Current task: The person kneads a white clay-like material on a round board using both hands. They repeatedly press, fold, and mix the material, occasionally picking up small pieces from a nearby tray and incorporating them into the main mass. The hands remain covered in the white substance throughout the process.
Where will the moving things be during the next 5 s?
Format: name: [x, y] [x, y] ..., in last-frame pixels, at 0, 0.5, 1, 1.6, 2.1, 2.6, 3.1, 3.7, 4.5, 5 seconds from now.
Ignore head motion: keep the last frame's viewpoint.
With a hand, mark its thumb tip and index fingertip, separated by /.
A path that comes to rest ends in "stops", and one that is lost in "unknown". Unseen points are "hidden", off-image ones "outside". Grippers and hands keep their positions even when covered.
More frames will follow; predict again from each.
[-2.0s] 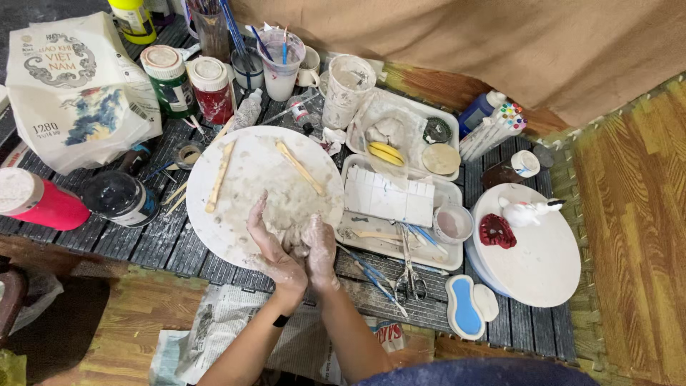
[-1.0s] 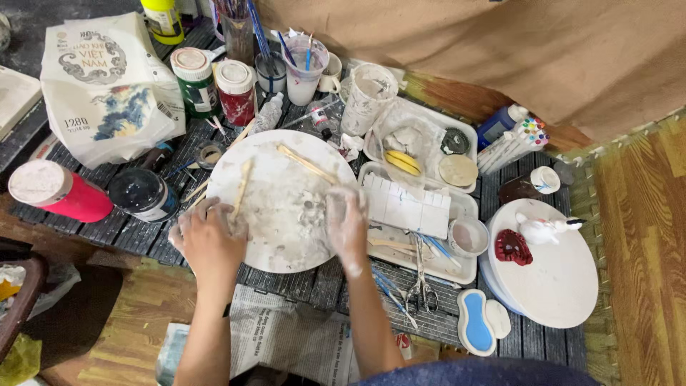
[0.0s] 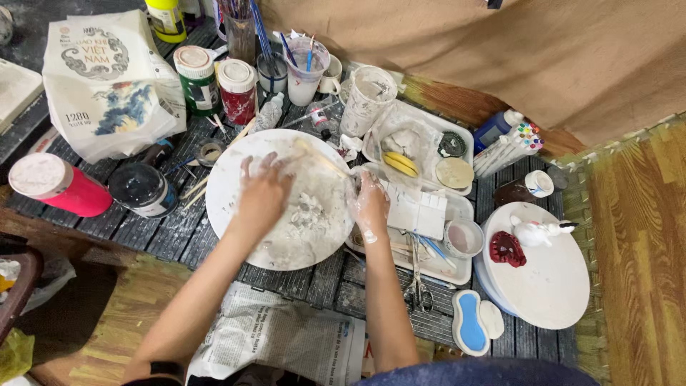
lump of white-grey clay: [357, 188] [356, 202] [356, 207] [346, 216] [287, 225] [300, 228] [307, 225] [305, 231] [306, 229] [359, 228]
left hand: [281, 188]/[286, 182] [314, 233]/[328, 207] [317, 230]/[323, 221] [279, 228]/[295, 203] [287, 235]/[273, 197] [302, 233]/[296, 211] [301, 240]/[296, 209] [298, 243]/[294, 220] [308, 252]/[299, 226] [288, 251]/[288, 231]
right hand: [348, 182]/[355, 173] [350, 198]/[354, 187] [351, 203]/[354, 193] [333, 212]/[335, 195] [295, 240]/[300, 215] [318, 232]/[317, 218] [322, 242]/[323, 219] [323, 249]/[323, 236] [340, 227]/[314, 217] [362, 217]/[365, 200]

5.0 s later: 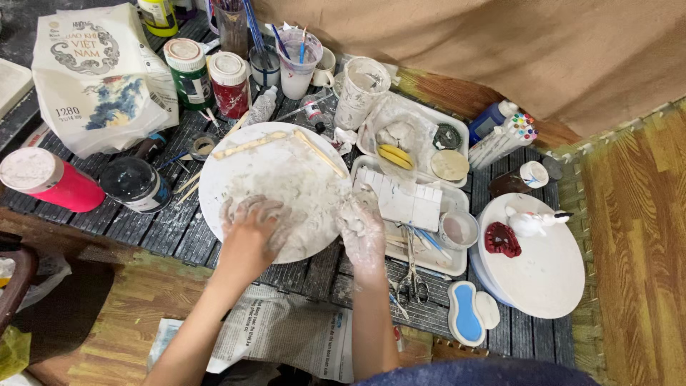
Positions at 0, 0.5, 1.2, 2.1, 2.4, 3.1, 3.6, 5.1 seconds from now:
lump of white-grey clay: [354, 216] [349, 224] [327, 231] [330, 230] [325, 233] stops
left hand: [283, 239]/[282, 218] [292, 233]/[286, 223] [298, 232]/[293, 219] [301, 228]/[302, 208] [294, 225]/[298, 221] [295, 228]/[295, 222] [293, 229]/[286, 221] [291, 250]/[288, 232]
right hand: [357, 204]/[360, 187] [375, 203]/[360, 220] [353, 221]/[336, 213] [353, 223]/[337, 216] [348, 225]/[333, 216] stops

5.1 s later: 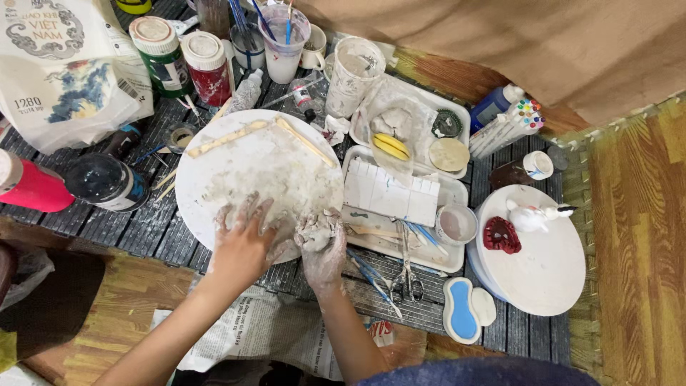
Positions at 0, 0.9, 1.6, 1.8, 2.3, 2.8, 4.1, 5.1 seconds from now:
lump of white-grey clay: [316, 233] [344, 236] [434, 193] [445, 137] [408, 114] [397, 123] [392, 129] hidden
clear plastic clay bag: [393, 125] [393, 125] [393, 125] [393, 125] [393, 125] [393, 125] [388, 128] [410, 114]
left hand: [280, 247]/[277, 228] [252, 228]/[251, 197] [272, 230]/[263, 199] [270, 227]/[264, 195] [271, 230]/[264, 195] [267, 230]/[261, 195] [263, 245]/[256, 209] [273, 239]/[260, 208]
right hand: [341, 223]/[322, 214] [376, 220]/[355, 242] [420, 192]/[472, 171] [430, 139]/[452, 123] [409, 105]/[419, 99] [389, 106]/[398, 106] [392, 119]/[402, 116] [414, 128]/[420, 117]

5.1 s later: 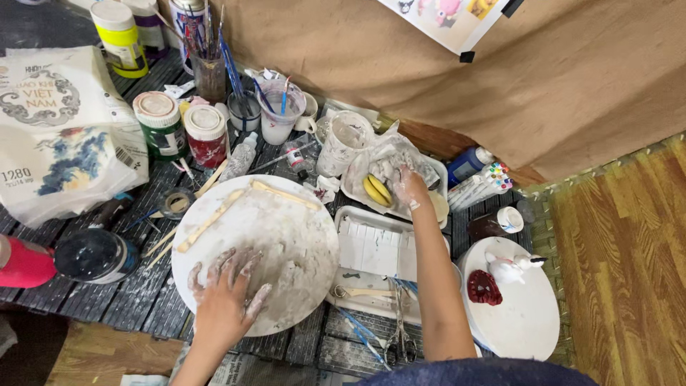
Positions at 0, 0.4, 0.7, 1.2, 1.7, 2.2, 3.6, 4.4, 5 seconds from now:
left hand: [262, 300]/[248, 267] [260, 297]/[245, 266] [257, 293]/[239, 259] [218, 293]/[213, 260] [223, 311]/[210, 278] [233, 313]/[214, 275] [229, 309]/[215, 274] [231, 311]/[221, 275] [231, 311]/[222, 275]
right hand: [395, 178]/[400, 167] [394, 183]/[394, 172] [416, 160]/[423, 147] [311, 263]/[307, 239] [289, 287]/[286, 266] [285, 274]/[284, 252] [312, 304]/[302, 308] [396, 178]/[401, 173] [431, 162]/[436, 151]

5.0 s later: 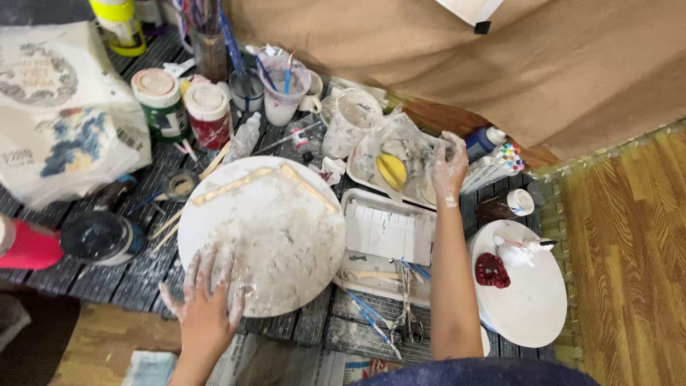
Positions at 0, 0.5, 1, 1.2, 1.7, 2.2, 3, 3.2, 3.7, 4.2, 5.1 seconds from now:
left hand: [240, 297]/[231, 261] [239, 294]/[222, 260] [245, 300]/[241, 275] [248, 300]/[245, 286] [252, 293]/[247, 278] [255, 301]/[258, 282] [272, 300]/[271, 286] [269, 302]/[269, 284] [266, 307]/[269, 285] [263, 297]/[260, 282] [226, 259]/[225, 242]
right hand: [441, 143]/[446, 132] [304, 227]/[306, 215] [293, 263]/[290, 245] [291, 269]/[295, 241] [289, 271]/[292, 253] [289, 274]/[292, 248] [300, 279]/[299, 255] [300, 279]/[298, 256] [305, 280]/[306, 250] [293, 281]/[295, 268] [285, 250]/[275, 228]

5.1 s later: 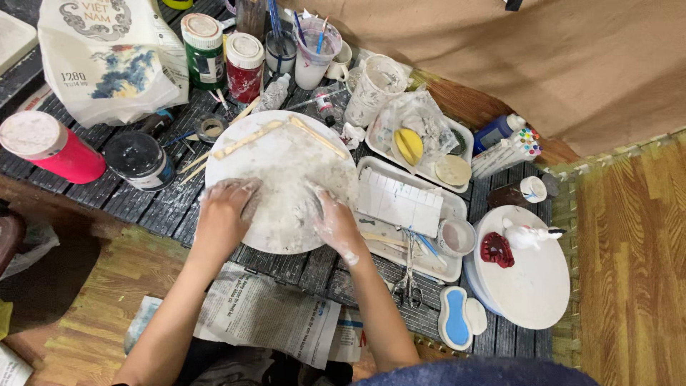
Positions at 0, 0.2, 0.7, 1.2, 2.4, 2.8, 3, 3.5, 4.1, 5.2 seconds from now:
left hand: [255, 201]/[255, 186] [259, 202]/[262, 191] [284, 225]/[287, 209] [291, 236]/[291, 216] [289, 237]/[294, 213] [289, 236]/[295, 214] [302, 244]/[304, 227] [311, 269]/[313, 253] [302, 264]/[308, 252] [299, 247]/[317, 232]
right hand: [308, 203]/[301, 182] [310, 201]/[303, 182] [305, 237]/[299, 223] [340, 220]/[339, 212] [335, 251]/[327, 232] [330, 253]/[326, 227] [323, 254]/[328, 235] [343, 258]/[355, 242] [335, 254]/[338, 247] [326, 240]/[330, 229]

